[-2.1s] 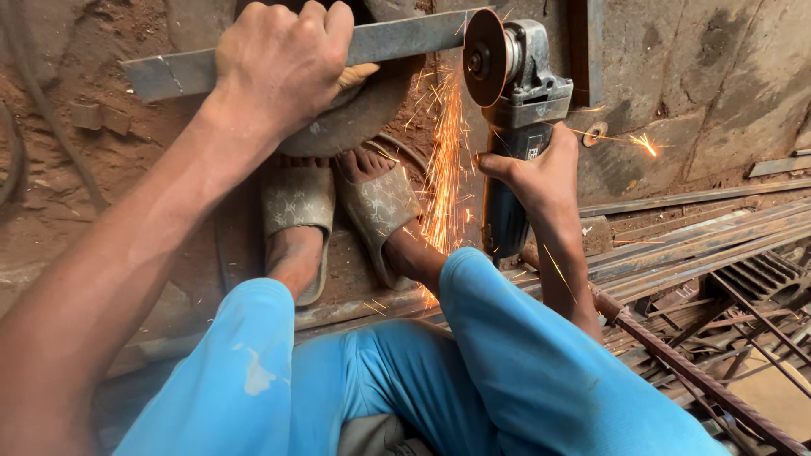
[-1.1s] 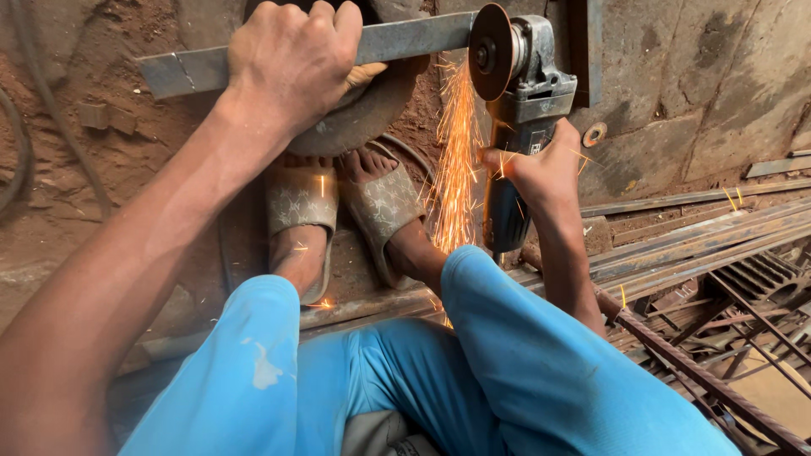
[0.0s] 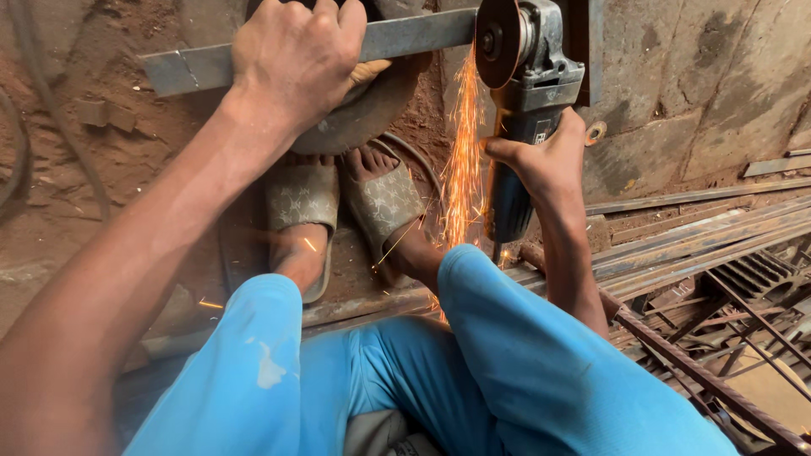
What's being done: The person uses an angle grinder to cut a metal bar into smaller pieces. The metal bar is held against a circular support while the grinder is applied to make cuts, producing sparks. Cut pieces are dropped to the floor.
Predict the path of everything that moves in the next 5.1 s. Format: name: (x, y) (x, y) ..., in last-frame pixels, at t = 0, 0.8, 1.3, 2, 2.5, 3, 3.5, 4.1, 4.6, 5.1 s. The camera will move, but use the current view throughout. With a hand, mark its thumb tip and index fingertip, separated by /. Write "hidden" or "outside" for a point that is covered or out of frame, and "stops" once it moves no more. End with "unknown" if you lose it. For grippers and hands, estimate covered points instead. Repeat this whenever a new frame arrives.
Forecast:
angle grinder: (528, 117) (526, 122) (530, 111) (532, 100) (531, 96) (532, 107) (521, 161) (537, 121) (532, 113) (540, 101)
blue-grey steel angle bar: (323, 48) (321, 51) (327, 47) (326, 42) (326, 40) (323, 36) (320, 31) (327, 34) (323, 33) (327, 40)
left hand: (342, 40)/(330, 42) (350, 41)/(329, 41) (332, 30)/(332, 26) (329, 29)/(335, 25) (334, 34)/(340, 25) unknown
right hand: (491, 142)/(511, 116) (491, 146)/(512, 121) (494, 138)/(517, 113) (494, 126)/(519, 94) (495, 120)/(517, 90) (494, 132)/(519, 105) (490, 182)/(509, 149) (501, 151)/(523, 112) (494, 139)/(524, 110) (500, 127)/(524, 100)

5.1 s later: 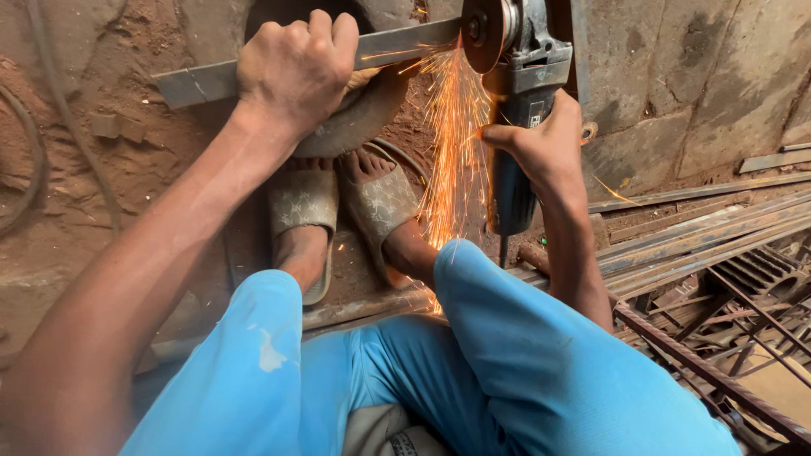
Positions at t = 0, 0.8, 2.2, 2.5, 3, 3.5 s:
angle grinder: (525, 104) (529, 96) (528, 99) (528, 103) (524, 149) (528, 126)
blue-grey steel angle bar: (321, 61) (319, 60) (321, 56) (323, 52) (318, 44) (320, 44)
left hand: (325, 43)/(321, 53) (327, 41)/(324, 44) (323, 38)/(330, 41) (321, 33)/(326, 35) (350, 50)/(319, 43) (373, 70)/(319, 45)
right hand: (488, 131)/(509, 104) (486, 124)/(514, 92) (486, 128)/(511, 101) (486, 130)/(509, 104) (497, 176)/(513, 147) (493, 152)/(516, 121)

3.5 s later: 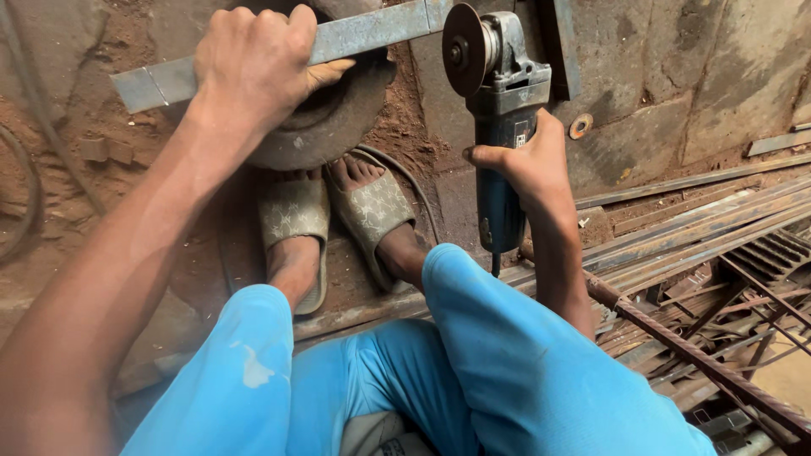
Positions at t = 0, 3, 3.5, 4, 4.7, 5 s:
angle grinder: (504, 124) (498, 106) (496, 108) (521, 121) (517, 132) (501, 142)
blue-grey steel angle bar: (286, 52) hidden hidden hidden (293, 93) (293, 103)
right hand: (471, 152)/(493, 120) (465, 135)/(482, 99) (464, 138)/(477, 108) (486, 146)/(505, 118) (479, 164)/(492, 134) (471, 175)/(484, 149)

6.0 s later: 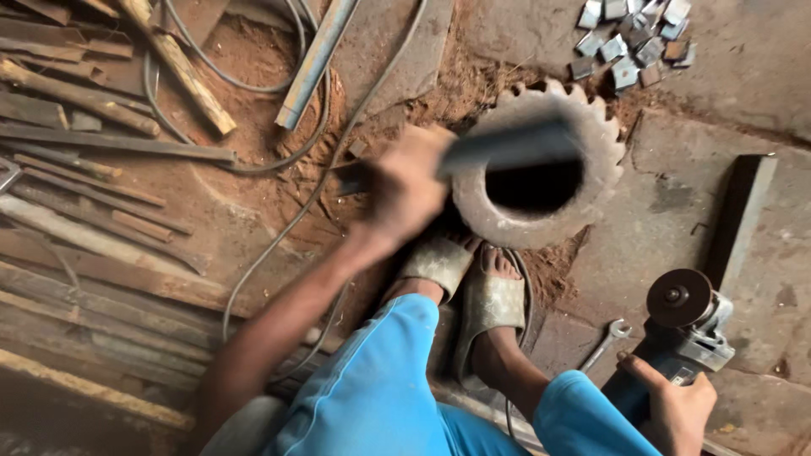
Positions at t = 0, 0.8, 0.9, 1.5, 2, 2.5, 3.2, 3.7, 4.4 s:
angle grinder: (667, 355) (663, 361) (654, 364) (664, 414) (710, 437) (728, 412) (680, 369) (671, 355) (683, 349)
blue-grey steel angle bar: (454, 155) (350, 84) (394, 25) hidden hidden (494, 177) stops
rusty grey steel angle bar: (743, 225) (743, 225) (743, 225) (692, 233) (775, 215) (640, 239) (564, 226) (556, 232) (556, 226)
left hand: (450, 156)/(444, 145) (360, 50)/(346, 27) (398, 41)/(395, 22) (703, 236)/(707, 234) (741, 208)/(758, 201) (604, 252)/(611, 230) (556, 235)/(564, 218) (557, 224)/(564, 220) (556, 217)/(564, 214)
right hand: (632, 362)/(658, 359) (627, 368)/(650, 358) (621, 374)/(641, 367) (640, 400)/(645, 399) (685, 420)/(687, 419) (678, 420)/(689, 407) (645, 374)/(665, 356) (639, 360)/(666, 349) (648, 358)/(674, 340)

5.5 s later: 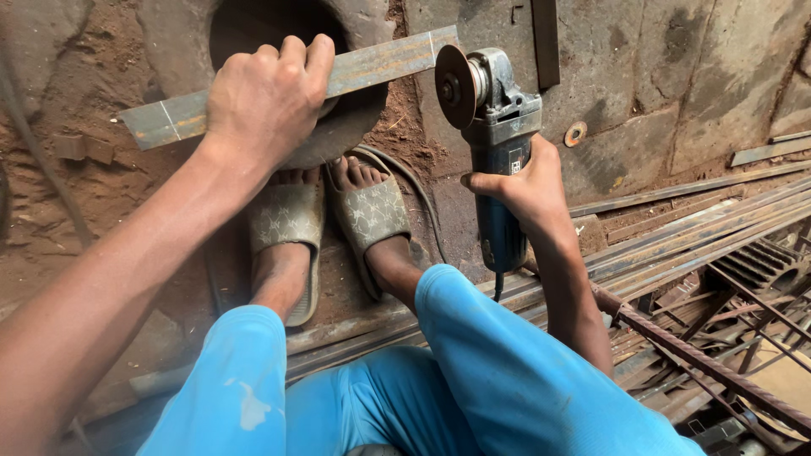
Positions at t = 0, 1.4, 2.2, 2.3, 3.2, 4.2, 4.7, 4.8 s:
angle grinder: (499, 152) (499, 152) (495, 151) (495, 152) (494, 142) (491, 136) (493, 128) (492, 129)
right hand: (473, 181)/(495, 149) (469, 180)/(489, 144) (465, 180)/(485, 152) (465, 179)/(484, 154) (464, 170)/(478, 144) (461, 163)/(474, 142) (460, 156)/(477, 137) (459, 154)/(476, 132)

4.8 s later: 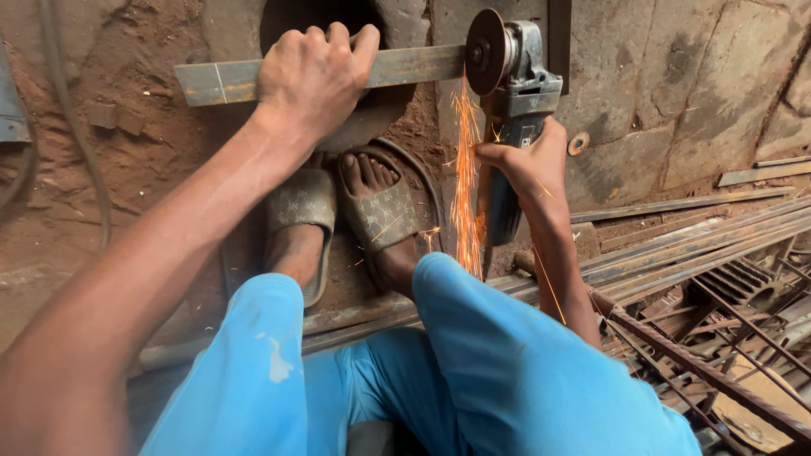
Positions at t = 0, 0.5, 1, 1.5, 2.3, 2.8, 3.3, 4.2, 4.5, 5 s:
angle grinder: (516, 127) (513, 144) (512, 170) (509, 162) (510, 146) (514, 135) (510, 141) (511, 130) (507, 140) (508, 136)
rusty grey steel angle bar: (335, 72) (336, 71) (337, 55) stops
right hand: (481, 148)/(499, 129) (481, 164)/(502, 149) (484, 192)/(507, 172) (481, 180)/(506, 158) (480, 169)/(502, 148) (477, 159)/(497, 138) stops

